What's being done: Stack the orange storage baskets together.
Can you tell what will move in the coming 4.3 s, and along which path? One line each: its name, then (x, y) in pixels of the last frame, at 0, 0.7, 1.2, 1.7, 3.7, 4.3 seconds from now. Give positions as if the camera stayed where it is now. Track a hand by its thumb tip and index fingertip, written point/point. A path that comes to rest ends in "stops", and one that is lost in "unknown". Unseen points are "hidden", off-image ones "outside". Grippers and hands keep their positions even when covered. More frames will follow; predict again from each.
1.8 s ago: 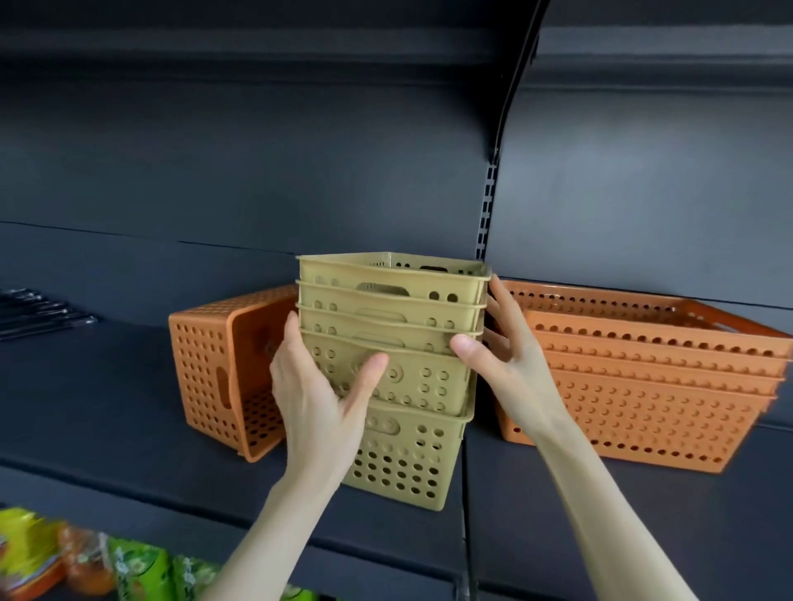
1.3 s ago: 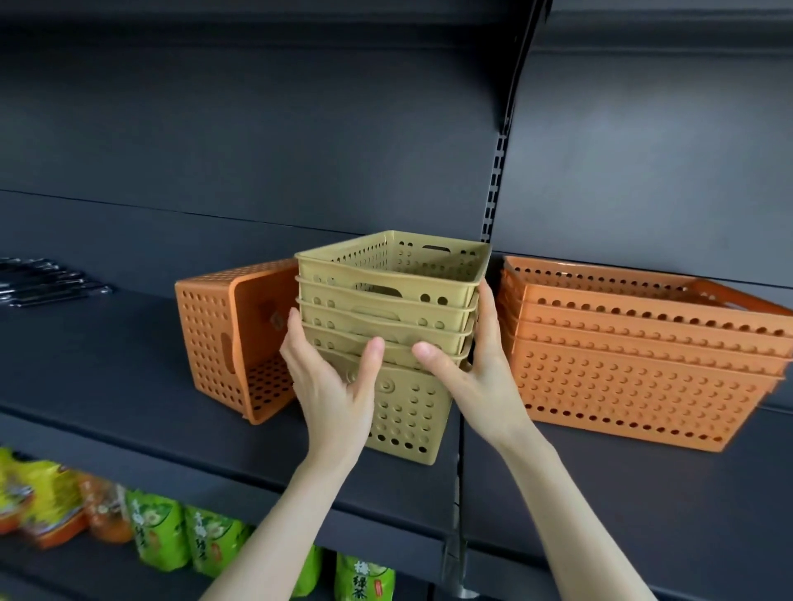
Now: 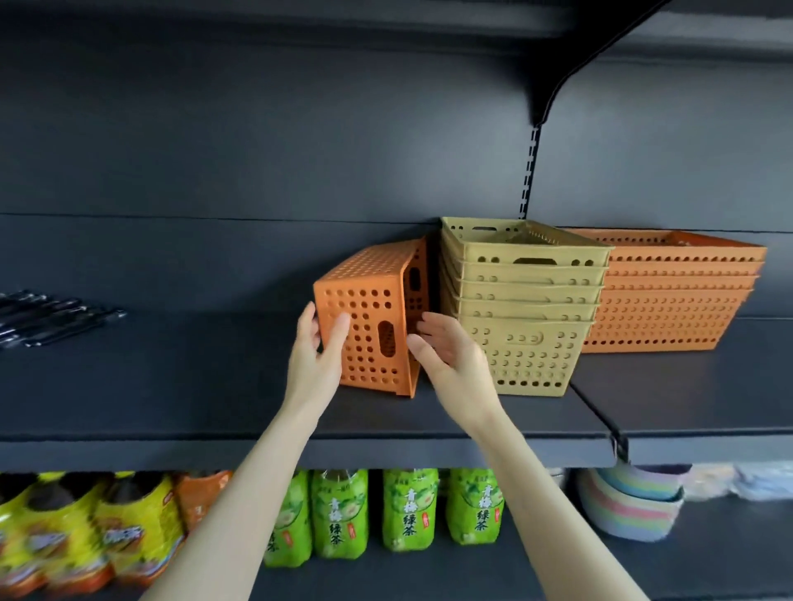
single orange basket: (372, 320) (333, 320) (558, 502) outside (628, 240) (630, 242)
left hand: (346, 313)/(313, 297) (306, 337)/(282, 301) outside/(321, 483) outside/(775, 431) (627, 249)/(587, 224) (642, 262)/(602, 226)
right hand: (410, 336)/(417, 314) (403, 344)/(413, 367) outside outside (728, 249)/(756, 220) (744, 259)/(766, 216)

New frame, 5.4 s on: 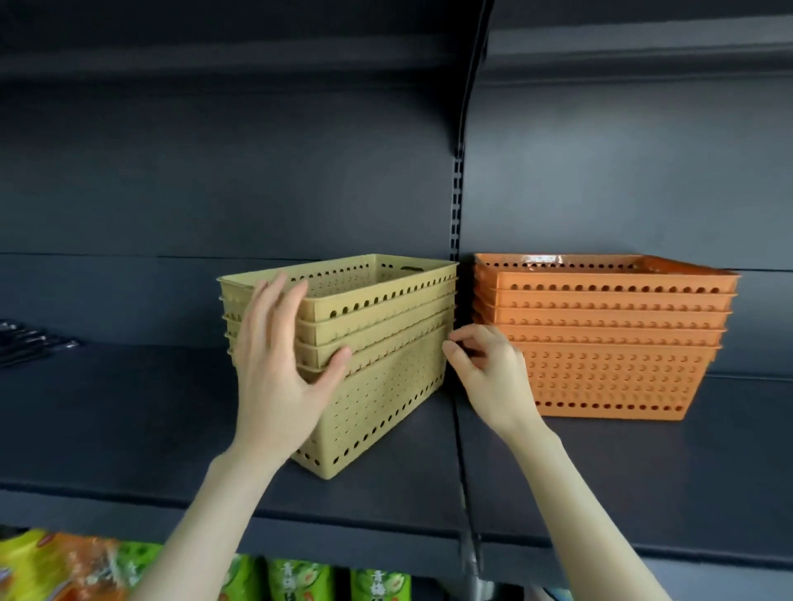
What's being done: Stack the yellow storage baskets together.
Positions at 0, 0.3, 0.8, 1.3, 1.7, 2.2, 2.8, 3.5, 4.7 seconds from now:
stack of yellow baskets: (341, 328) (318, 321) (312, 318) (308, 339) (379, 347) outside outside outside outside
single yellow basket: (353, 406) (320, 386) (311, 384) (307, 422) (375, 465) outside outside outside outside
left hand: (351, 342)/(304, 278) (214, 333)/(180, 283) (191, 322)/(184, 301) (189, 378)/(168, 342) (228, 446)/(143, 361) unknown
right hand: (448, 341)/(447, 336) (386, 334)/(409, 320) (342, 327)/(376, 331) (322, 386)/(385, 335) (433, 501)/(569, 370) unknown

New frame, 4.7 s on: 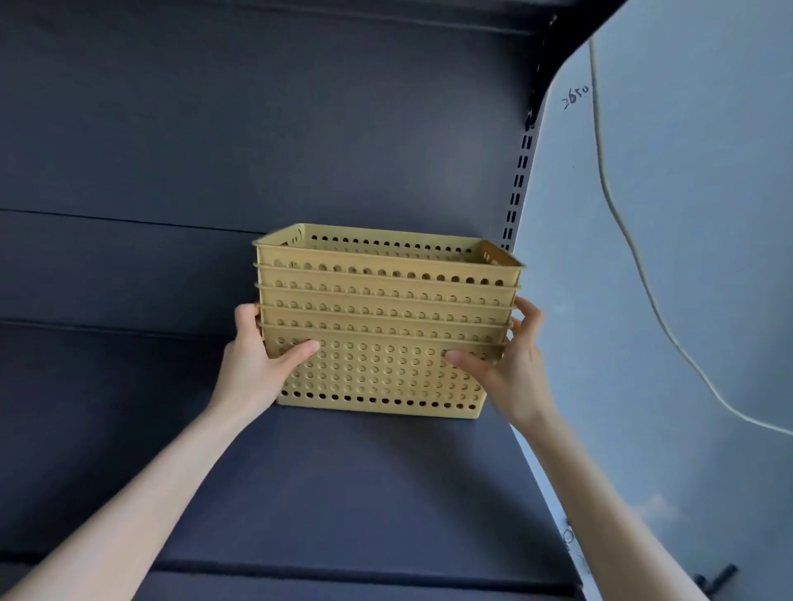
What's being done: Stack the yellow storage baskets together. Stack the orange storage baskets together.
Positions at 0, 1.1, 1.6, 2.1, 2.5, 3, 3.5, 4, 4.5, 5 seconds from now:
stack of yellow baskets: (387, 304) (439, 303) stops
single yellow basket: (382, 375) (426, 368) stops
single orange basket: outside outside outside outside outside outside outside outside outside (117, 242)
stack of orange baskets: outside outside outside outside outside outside outside outside (39, 363) (133, 332)
left hand: (319, 342)/(278, 314) outside outside outside outside outside outside outside outside outside
right hand: (448, 354)/(500, 301) (189, 378)/(220, 347) outside outside outside outside outside outside outside (125, 331)/(185, 298)

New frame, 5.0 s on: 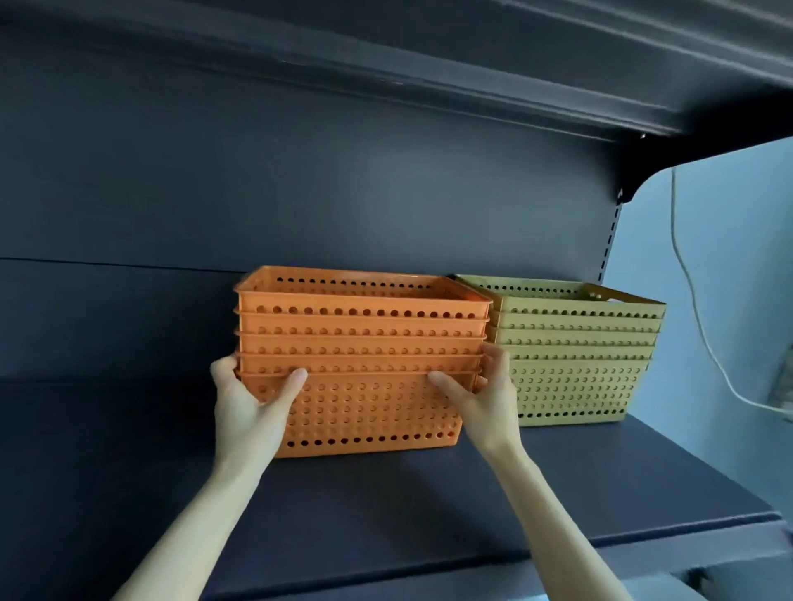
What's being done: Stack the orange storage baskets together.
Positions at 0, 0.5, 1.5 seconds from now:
left hand: (305, 370)/(259, 352) (342, 389)/(314, 371) (449, 293)/(431, 291)
right hand: (431, 374)/(469, 343) (475, 365)/(481, 341) (508, 300)/(515, 297)

